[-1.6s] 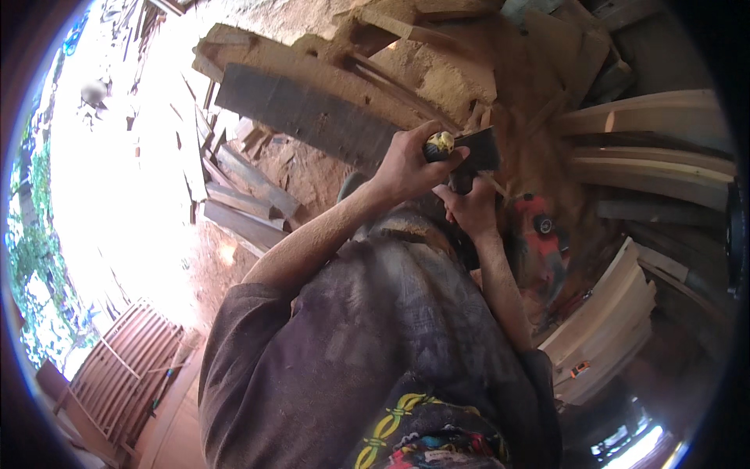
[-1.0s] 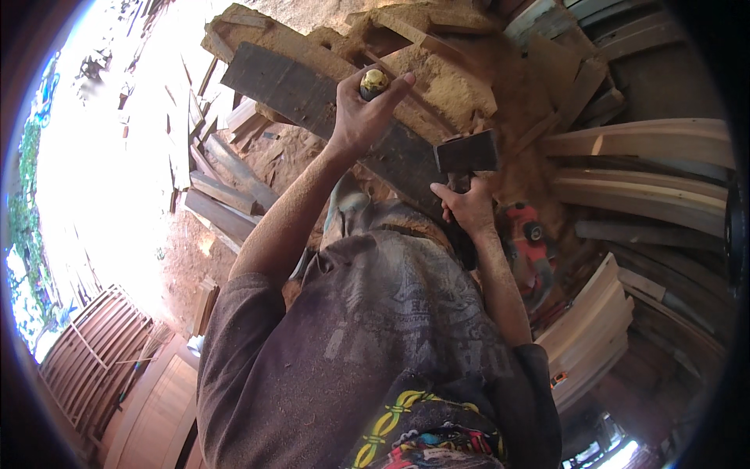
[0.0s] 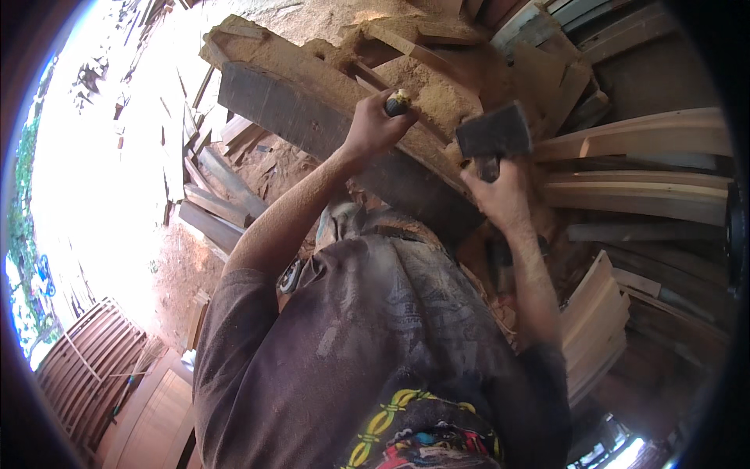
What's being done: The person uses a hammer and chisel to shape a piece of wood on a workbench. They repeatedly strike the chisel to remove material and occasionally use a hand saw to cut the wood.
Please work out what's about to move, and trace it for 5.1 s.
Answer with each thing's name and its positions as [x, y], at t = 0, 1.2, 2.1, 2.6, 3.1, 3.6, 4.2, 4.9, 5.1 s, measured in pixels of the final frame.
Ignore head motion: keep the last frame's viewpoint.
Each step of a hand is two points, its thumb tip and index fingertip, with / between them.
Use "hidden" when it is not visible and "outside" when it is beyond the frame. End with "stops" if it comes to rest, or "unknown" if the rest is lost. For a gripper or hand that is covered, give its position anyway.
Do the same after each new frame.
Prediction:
chisel with black and yellow handle: [394, 106] [347, 139] [395, 207] [400, 202] [404, 201] [391, 196] [401, 203] [402, 197] [376, 236]
hammer with dark block head: [492, 143] [462, 193] [485, 222] [477, 269] [485, 292] [448, 259] [450, 305] [445, 309] [445, 297]
left hand: [415, 112]/[408, 114] [349, 156]/[383, 116] [413, 250]/[430, 226] [422, 235]/[429, 212] [423, 229]/[436, 216] [415, 225]/[419, 208] [412, 231]/[423, 215] [404, 233]/[424, 221] [382, 264]/[406, 263]
right hand: [464, 174]/[478, 174] [436, 207]/[443, 214] [450, 215]/[456, 223] [439, 258]/[445, 269] [455, 270]/[451, 280] [423, 249]/[443, 254] [412, 285]/[413, 295] [411, 292]/[411, 299] [412, 280]/[411, 291]

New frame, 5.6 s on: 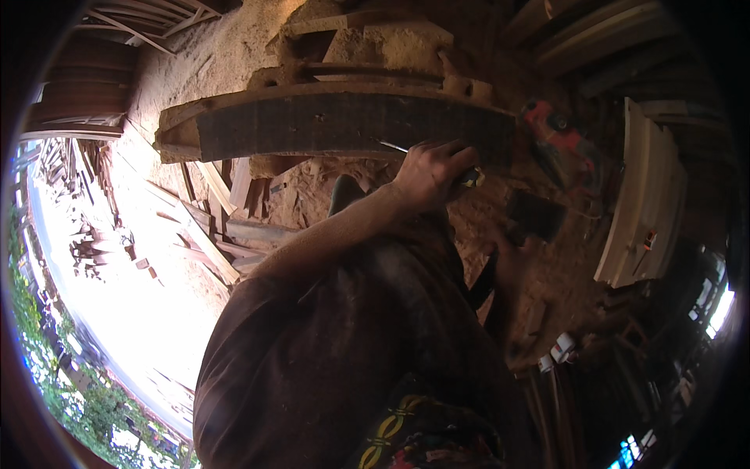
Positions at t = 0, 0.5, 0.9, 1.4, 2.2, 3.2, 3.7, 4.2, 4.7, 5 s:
chisel with black and yellow handle: [439, 165] [438, 168] [436, 165] [417, 185] [431, 157] [431, 164] [436, 152] [434, 152] [306, 73] [276, 97]
hammer with dark block head: [530, 220] [522, 199] [508, 203] [515, 229] [514, 182] [515, 204] [622, 254] [557, 213] [507, 178] [504, 172]
left hand: [469, 180]/[471, 163] [468, 168]/[469, 156] [467, 175]/[473, 160] [444, 199]/[454, 176] [470, 166]/[456, 154] [460, 186]/[471, 160] [467, 166]/[474, 147] [464, 162]/[471, 146] [329, 68]/[321, 62] [310, 76]/[303, 91]
right hand: [498, 221]/[501, 231] [513, 209]/[525, 213] [488, 211]/[507, 210] [480, 239]/[490, 242] [485, 190]/[488, 204] [488, 211]/[486, 211] [615, 238]/[609, 237] [521, 203]/[518, 206] [474, 194]/[491, 193] [476, 191]/[500, 186]

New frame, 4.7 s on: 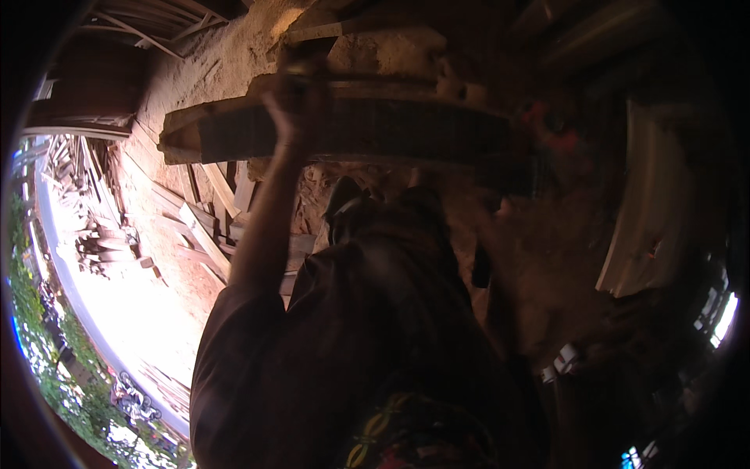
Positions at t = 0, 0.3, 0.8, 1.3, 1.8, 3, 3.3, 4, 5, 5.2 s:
chisel with black and yellow handle: [298, 80] [267, 104] [321, 92] [364, 85] [370, 89] [458, 172] [355, 155] [415, 185] stops
hammer with dark block head: [504, 183] [500, 177] [506, 174] [503, 171] [432, 42] [470, 123] [467, 124] [507, 170] [567, 260] [572, 272]
left hand: [319, 75]/[313, 69] [298, 83]/[292, 98] [351, 70]/[345, 88] [398, 80]/[384, 94] [414, 95]/[405, 98] [471, 182]/[473, 151] [369, 156]/[361, 141] [444, 214]/[459, 192] [441, 205]/[445, 193] [437, 207]/[446, 192]
right hand: [469, 199]/[488, 199] [471, 196]/[496, 191] [478, 193]/[494, 189] [475, 188]/[493, 185] [436, 107]/[454, 85] [458, 146]/[461, 149] [449, 151]/[460, 155] [470, 180]/[479, 187] [516, 230]/[533, 231] [529, 238]/[543, 239]

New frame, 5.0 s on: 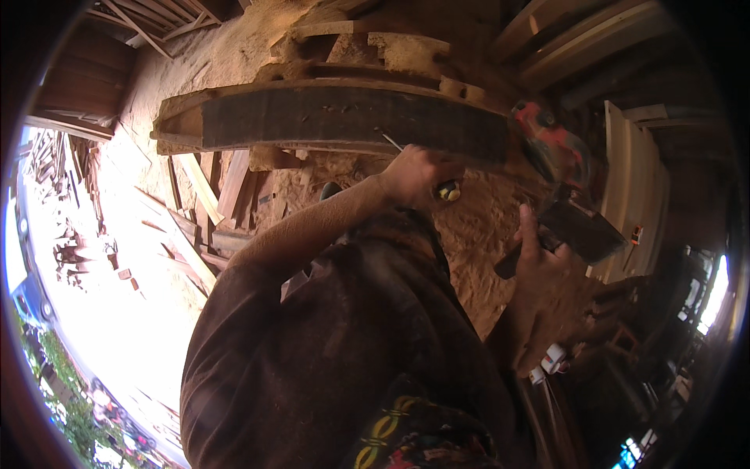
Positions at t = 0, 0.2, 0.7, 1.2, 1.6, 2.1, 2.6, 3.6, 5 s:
chisel with black and yellow handle: [430, 175] [428, 171] [419, 169] [417, 177] [421, 171] [432, 170] [403, 180] [432, 158] [516, 210]
hammer with dark block head: [572, 232] [580, 240] [518, 222] [496, 162] [477, 147] [472, 147] [494, 190] [467, 127] [538, 174]
left hand: [451, 191]/[456, 178] [449, 192]/[457, 177] [434, 194]/[443, 179] [436, 200]/[447, 178] [446, 201]/[455, 175] [454, 183]/[454, 168] [416, 208]/[422, 187] [463, 167]/[458, 157] [501, 236]/[511, 220]
right hand: [525, 209]/[539, 210] [539, 213]/[550, 214] [487, 229]/[501, 226] [461, 174]/[478, 169] [446, 157]/[456, 165] [444, 160]/[453, 163] [460, 186]/[476, 177] [444, 142]/[456, 151] [513, 187]/[519, 186]

